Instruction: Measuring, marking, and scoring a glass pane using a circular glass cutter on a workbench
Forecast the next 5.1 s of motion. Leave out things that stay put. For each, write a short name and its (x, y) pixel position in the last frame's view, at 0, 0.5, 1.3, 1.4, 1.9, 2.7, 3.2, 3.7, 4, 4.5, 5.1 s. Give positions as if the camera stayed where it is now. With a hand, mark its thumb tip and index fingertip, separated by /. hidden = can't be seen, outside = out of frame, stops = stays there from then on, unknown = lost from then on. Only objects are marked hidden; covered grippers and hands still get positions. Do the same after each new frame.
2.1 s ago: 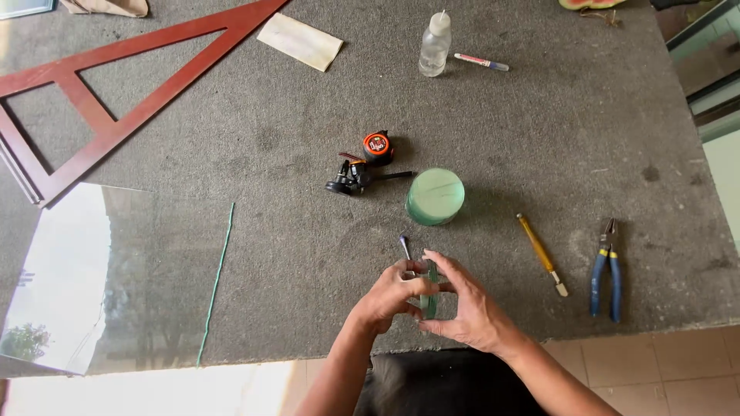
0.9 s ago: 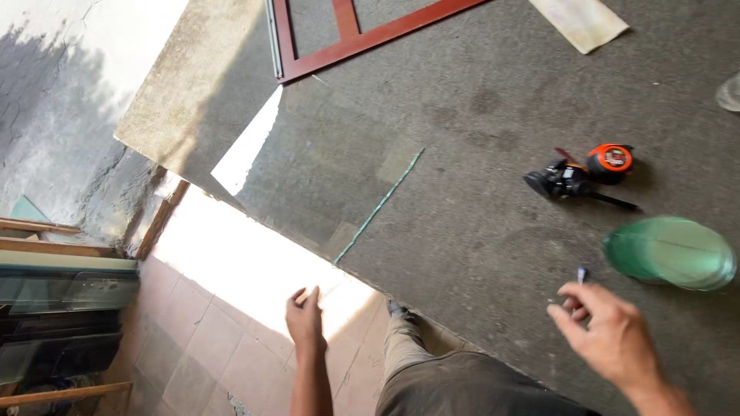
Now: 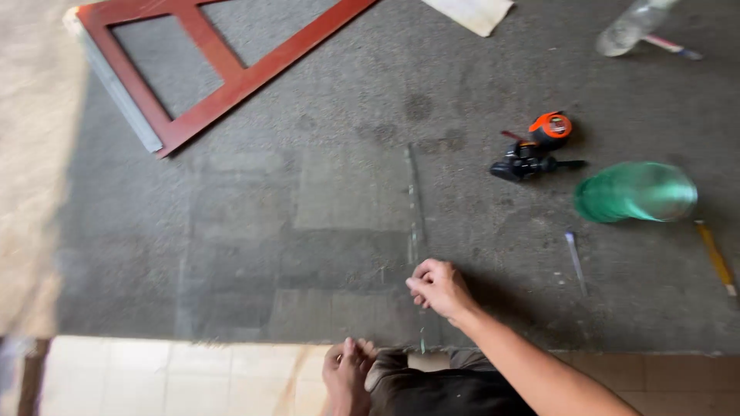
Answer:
rectangular clear glass pane: (301, 245) (324, 251) (312, 253) stops
black circular glass cutter with amber cap: (523, 165) (523, 165) (477, 199) (460, 204) (436, 176) (439, 160) (410, 215) (437, 156) (425, 138) (413, 139) (437, 158)
left hand: (347, 340)/(353, 347) (372, 341)/(368, 361) (452, 244)/(417, 204) (448, 233)/(431, 177) (423, 197)/(419, 160) (429, 179)/(413, 162) unknown
right hand: (409, 281)/(413, 284) (558, 200)/(558, 183) (485, 218)/(491, 211) (476, 232)/(479, 220) (457, 186)/(465, 181) (484, 177)/(485, 177) (471, 253)/(476, 236) (481, 176)/(488, 170) (452, 116)/(453, 104) (429, 111)/(427, 93) (489, 158)/(490, 159)

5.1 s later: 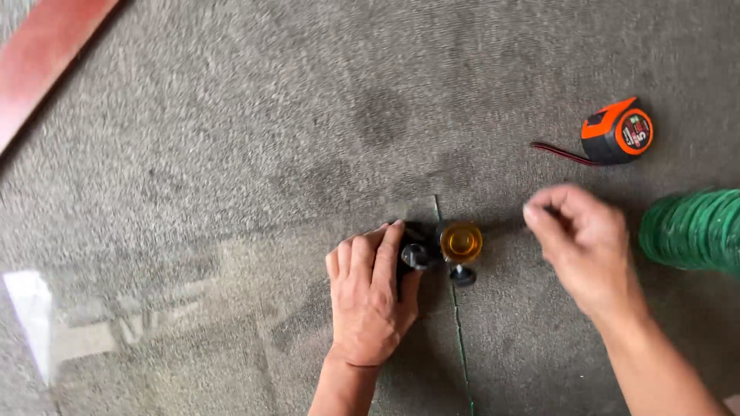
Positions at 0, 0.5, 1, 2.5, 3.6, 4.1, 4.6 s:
black circular glass cutter with amber cap: (445, 248) (451, 257) (448, 241) (430, 264) (421, 270) (435, 270) (495, 305)
left hand: (421, 264)/(398, 220) (395, 264)/(381, 232) unknown
right hand: (526, 208)/(526, 207) (531, 256)/(539, 254) (513, 250)/(528, 243) (398, 225)/(433, 237) (398, 254)/(418, 256) (394, 229)/(415, 233) (638, 383)/(648, 375)

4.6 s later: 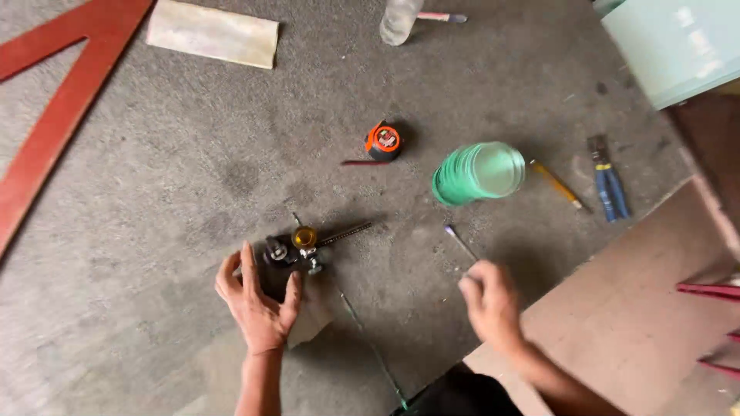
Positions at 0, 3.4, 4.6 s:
black circular glass cutter with amber cap: (298, 248) (333, 273) (305, 229)
thin oil swab with purple tip: (465, 247) (549, 243) (324, 221)
left hand: (298, 276)/(250, 245) (532, 386)/(515, 378) (353, 259)/(361, 261)
right hand: (463, 283)/(469, 276) (582, 265)/(569, 258) (349, 206)/(351, 212)

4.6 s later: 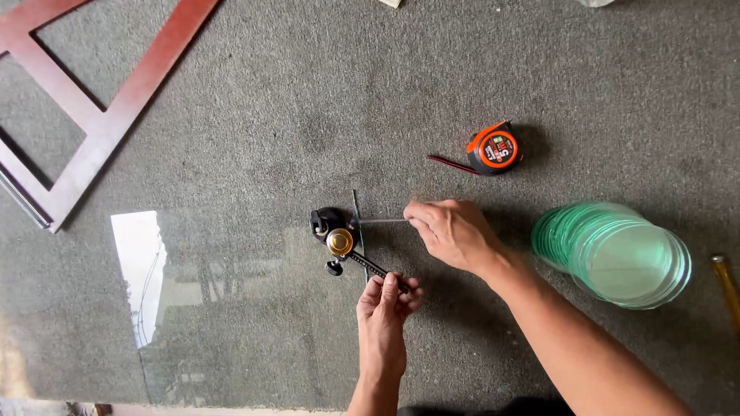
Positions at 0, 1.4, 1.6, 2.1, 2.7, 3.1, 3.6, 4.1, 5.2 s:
black circular glass cutter with amber cap: (339, 240) (283, 249) (281, 242) (305, 207) (316, 204) (316, 208) (361, 201) (397, 206) (273, 254)
thin oil swab with purple tip: (382, 221) (348, 196) (378, 223) (446, 254) (451, 253) (454, 252) stops
left hand: (391, 276)/(399, 282) (266, 296)/(269, 290) (238, 268)/(239, 263) (289, 135)/(284, 128) (304, 128)/(301, 119) (208, 270)/(158, 265) (215, 271)/(157, 268) (213, 274)/(157, 267) (207, 277)/(158, 265)
right hand: (412, 219)/(412, 226) (372, 192)/(373, 195) (408, 234)/(409, 240) (465, 283)/(471, 277) (314, 151)/(326, 158) (308, 145)/(319, 128) (323, 142)/(323, 128) (390, 160)/(392, 156) (253, 300)/(258, 302)

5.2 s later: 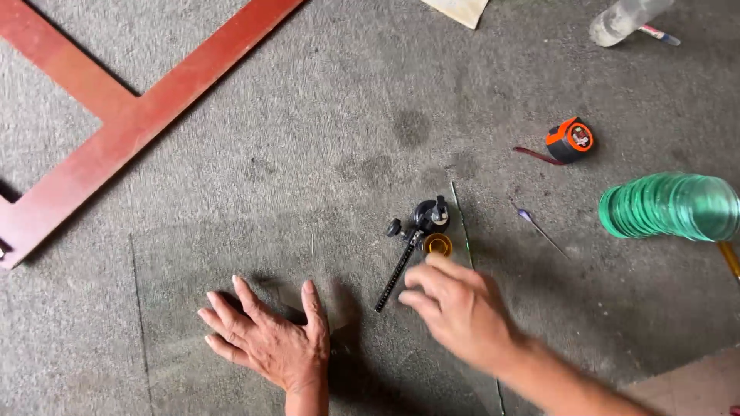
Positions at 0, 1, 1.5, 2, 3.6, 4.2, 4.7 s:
black circular glass cutter with amber cap: (421, 231) (437, 192) (457, 207) (448, 215) (340, 142) stops
yellow pen-style glass cutter: (731, 260) (731, 260) (731, 260) (731, 260) hidden (470, 230) (505, 247)
left hand: (307, 284)/(230, 280) (310, 283)/(229, 281) (312, 282)/(231, 281) (345, 283)/(274, 261) (346, 189)/(295, 156) (326, 291)/(269, 278) (326, 291)/(270, 279)
right hand: (395, 292)/(407, 291) (426, 164)/(450, 122) (477, 194)/(516, 168) (443, 213)/(441, 181) unknown

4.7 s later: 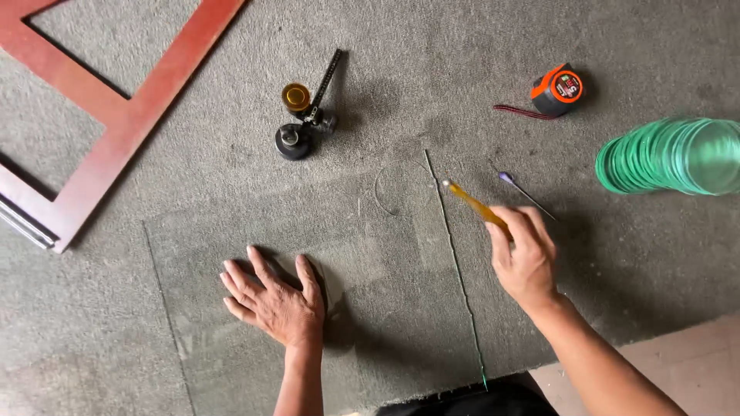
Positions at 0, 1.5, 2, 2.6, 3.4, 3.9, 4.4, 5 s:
black circular glass cutter with amber cap: (304, 118) (301, 125) (301, 126) (452, 267) (444, 256) (442, 257) (439, 280) (449, 257)
yellow pen-style glass cutter: (483, 210) (525, 207) (552, 193) stops
left hand: (302, 261)/(249, 252) (328, 146)/(277, 126) (319, 153)/(301, 139) (435, 287)/(432, 251) (441, 259)/(407, 238) (404, 260)/(401, 241) (400, 291)/(396, 274) (422, 263)/(408, 233)
right hand: (488, 220)/(488, 210) (536, 216)/(539, 204) (555, 206)/(563, 195) (488, 242)/(485, 241) (509, 239)/(511, 235) (515, 227)/(509, 227) (525, 272)/(520, 257) (521, 228)/(515, 223)

